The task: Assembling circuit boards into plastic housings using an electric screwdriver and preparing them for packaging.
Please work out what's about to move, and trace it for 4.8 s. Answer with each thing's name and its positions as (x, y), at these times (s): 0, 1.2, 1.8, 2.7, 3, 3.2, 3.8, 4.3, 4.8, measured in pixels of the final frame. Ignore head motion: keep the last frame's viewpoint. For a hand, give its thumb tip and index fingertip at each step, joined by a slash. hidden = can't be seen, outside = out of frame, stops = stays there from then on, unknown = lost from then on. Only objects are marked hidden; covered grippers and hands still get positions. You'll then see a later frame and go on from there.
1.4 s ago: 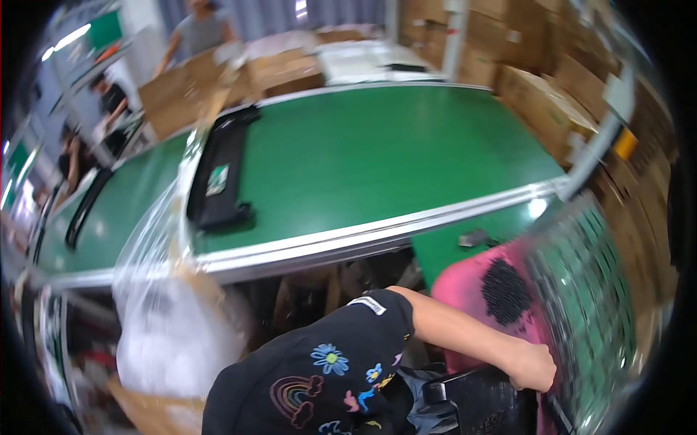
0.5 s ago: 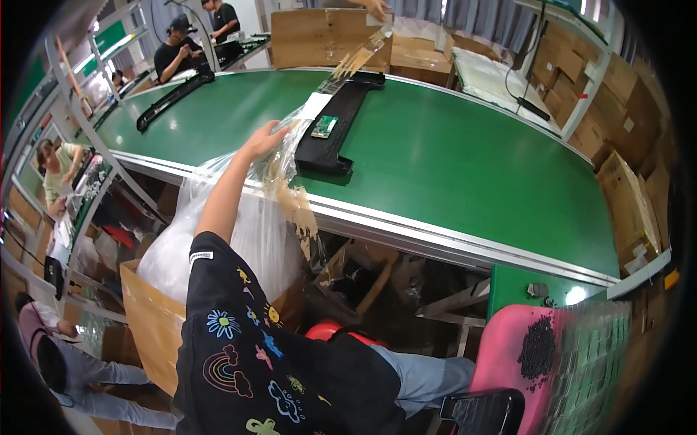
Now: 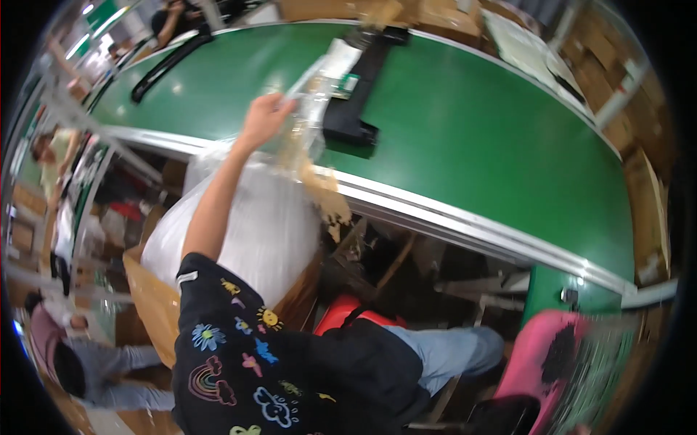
small dark utility knife: (568, 296) (431, 93) hidden hidden (339, 47) (337, 61) (334, 106) (309, 157) (335, 141)
clear plastic bag of white foam sheets: (245, 223) (245, 216) (228, 211) (229, 219) (236, 219) (231, 223) (236, 237) (244, 238) (224, 241)
left hand: (296, 102)/(285, 108) (287, 104)/(272, 118) (287, 111)/(276, 126) (293, 117)/(273, 134) (291, 114)/(274, 131) (301, 123)/(289, 138) (204, 170)/(201, 179) (215, 220)/(196, 182) (305, 144)/(301, 160)

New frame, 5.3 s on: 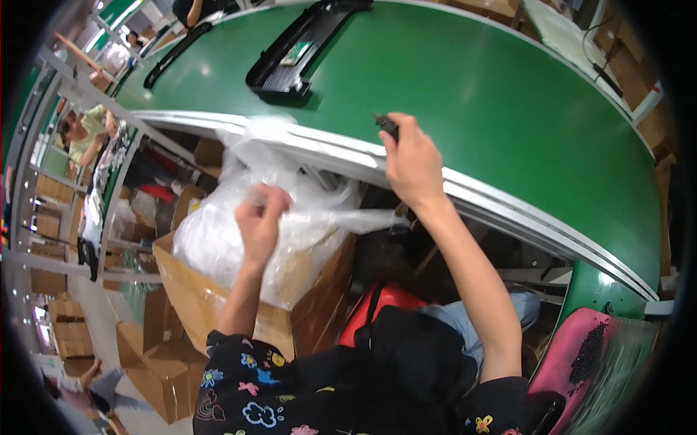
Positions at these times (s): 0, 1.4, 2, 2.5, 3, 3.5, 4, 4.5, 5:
small dark utility knife: (389, 127) (408, 240) (405, 252) (394, 248) (411, 247) (410, 250) (419, 254) (427, 252) (407, 243)
clear plastic bag of white foam sheets: (261, 228) (204, 257) (216, 337) (202, 271) (195, 279) (209, 287) (206, 281) (207, 274) (217, 292)
large cardboard box: (267, 318) (278, 323) (311, 321) (281, 308) (265, 312) (265, 312) (265, 312) (265, 312) (260, 307)
left hand: (283, 193)/(282, 197) (189, 341)/(168, 343) (206, 350)/(203, 352) (220, 362)/(213, 356) (217, 338)/(212, 337) (277, 384)/(273, 387) (296, 327)/(291, 328) (285, 247)/(275, 238) (345, 283)/(337, 272)
right hand: (382, 140)/(390, 123) (404, 242)/(408, 236) (401, 256)/(405, 249) (392, 253)/(394, 244) (410, 253)/(413, 245) (406, 255)/(409, 248) (415, 258)/(418, 251) (422, 255)/(425, 249) (422, 252)/(424, 246)

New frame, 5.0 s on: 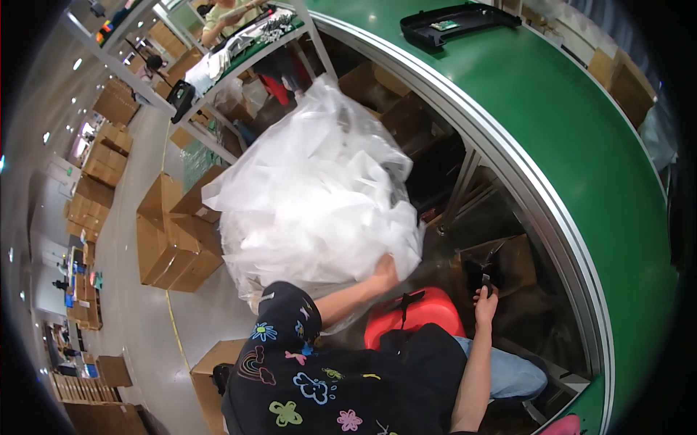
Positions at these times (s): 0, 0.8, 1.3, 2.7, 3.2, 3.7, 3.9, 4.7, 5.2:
small dark utility knife: (487, 285) (503, 309) (495, 308) (587, 418) (576, 434) stops
clear plastic bag of white foam sheets: (316, 201) (343, 242) (342, 230) hidden hidden hidden hidden hidden hidden
large cardboard box: (344, 242) (334, 235) (337, 223) hidden hidden hidden hidden hidden hidden
left hand: (427, 277)/(426, 264) (345, 323)/(336, 324) (339, 300)/(329, 298) (581, 423)/(592, 415) unknown
right hand: (493, 301)/(496, 298) (498, 309)/(501, 307) (490, 308)/(494, 306) outside outside unknown

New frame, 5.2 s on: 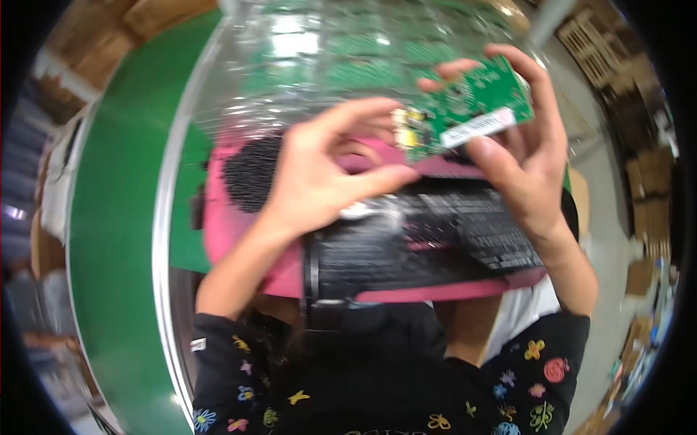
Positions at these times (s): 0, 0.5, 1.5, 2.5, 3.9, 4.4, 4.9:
green circuit board: (463, 109) (452, 229) (430, 244) (436, 238) stops
black electric screwdriver: (509, 155) (509, 155) (509, 155) (524, 131) (552, 234) (544, 249) (565, 230)
left hand: (409, 180)/(398, 103) (406, 252)/(421, 201) (392, 261)/(400, 220) (419, 229)/(407, 196) (427, 228)/(427, 218) (427, 240)/(423, 223) (419, 236)/(416, 223)
right hand: (476, 137)/(486, 47) (487, 256)/(497, 201) (464, 262)/(468, 220) (535, 121)/(553, 105) (625, 252)/(606, 207) (609, 288)/(598, 231) (619, 258)/(598, 202)

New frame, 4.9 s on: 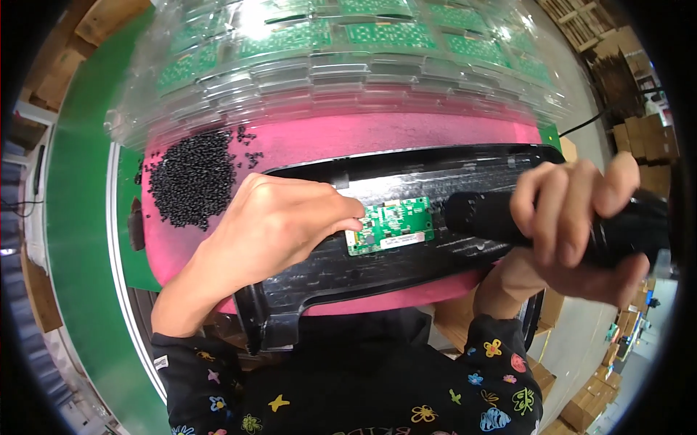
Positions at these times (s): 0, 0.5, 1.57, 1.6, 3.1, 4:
black electric screwdriver: (555, 223) (547, 198) (516, 257) (515, 256) (478, 210) (507, 233)
left hand: (356, 232)/(350, 216) (352, 249)/(356, 231) (360, 230)/(361, 218) (360, 229)/(361, 218) (345, 212)/(340, 199) (354, 218)/(353, 197)
right hand: (633, 290)/(610, 197) (612, 226)/(555, 150) (615, 355)/(627, 260) (616, 354)/(626, 257) (611, 262)/(531, 160) (644, 298)/(605, 188)

